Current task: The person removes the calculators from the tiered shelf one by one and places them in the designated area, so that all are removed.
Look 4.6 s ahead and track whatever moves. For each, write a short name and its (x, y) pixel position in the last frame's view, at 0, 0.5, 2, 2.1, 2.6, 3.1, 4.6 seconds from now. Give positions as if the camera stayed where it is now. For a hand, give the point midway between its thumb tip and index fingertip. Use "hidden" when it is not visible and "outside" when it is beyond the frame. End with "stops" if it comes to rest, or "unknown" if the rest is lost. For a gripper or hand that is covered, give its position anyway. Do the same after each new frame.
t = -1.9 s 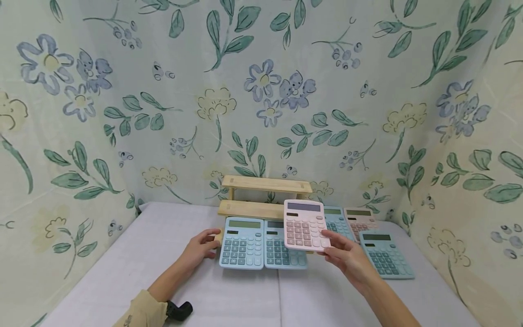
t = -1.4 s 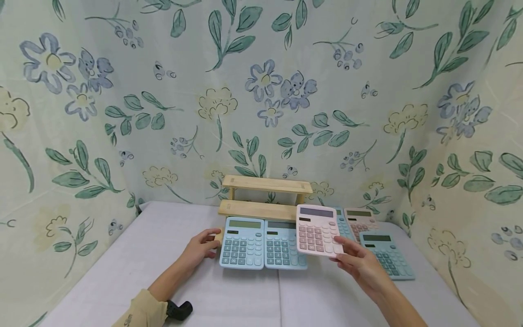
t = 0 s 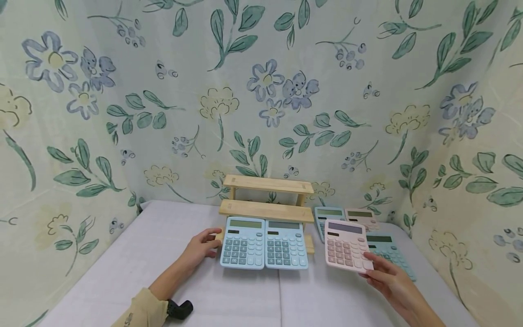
right hand: (368, 262) (372, 267) (372, 269) (371, 268) (373, 268) (373, 270) (407, 270)

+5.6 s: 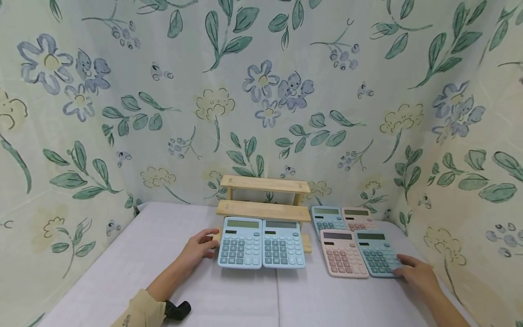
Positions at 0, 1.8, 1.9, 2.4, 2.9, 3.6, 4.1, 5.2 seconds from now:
right hand: (404, 266) (384, 252) (380, 251) (363, 248) (347, 248) (327, 249) (316, 249) (303, 257)

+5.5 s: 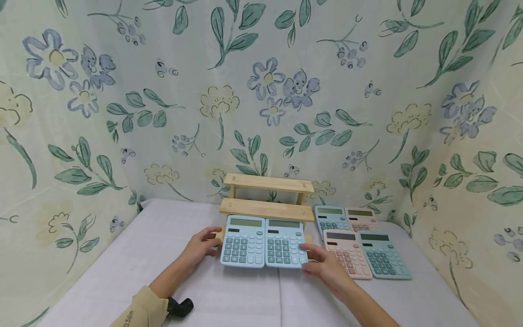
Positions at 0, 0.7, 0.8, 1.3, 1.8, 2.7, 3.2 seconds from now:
light blue calculator: (286, 243) (286, 244) (287, 245) (289, 247) (296, 251) (323, 263) (342, 269)
right hand: (305, 257) (305, 258) (305, 259) (308, 261) (317, 266) (347, 277) (369, 286)

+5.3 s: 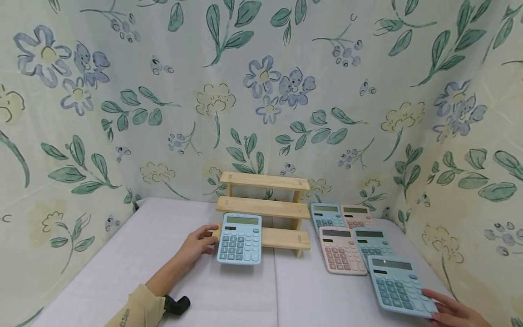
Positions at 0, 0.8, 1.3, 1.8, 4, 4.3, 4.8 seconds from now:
right hand: (429, 305) (437, 310) (436, 309) (434, 309) (427, 298) (417, 293) (398, 283)

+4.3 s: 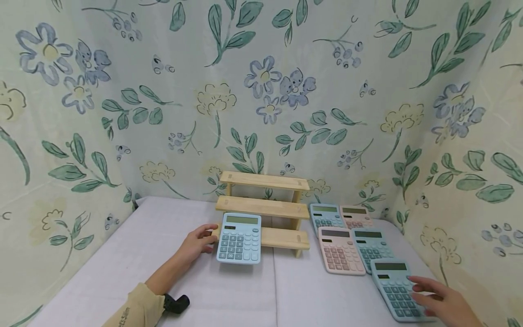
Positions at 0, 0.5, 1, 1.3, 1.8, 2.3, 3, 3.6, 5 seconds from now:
right hand: (415, 292) (397, 282) (380, 272) (370, 268) (351, 260) (326, 252) (304, 247) (287, 246) (264, 246)

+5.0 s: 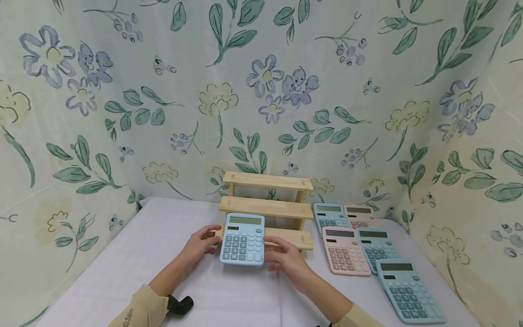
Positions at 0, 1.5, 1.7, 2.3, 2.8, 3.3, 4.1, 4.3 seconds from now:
light blue calculator: (243, 239) (243, 240) (243, 239) (246, 240) (255, 241) (267, 243) (290, 246) (296, 249)
right hand: (268, 246) (262, 253) (262, 253) (266, 252) (276, 252) (288, 255) (310, 259) (317, 261)

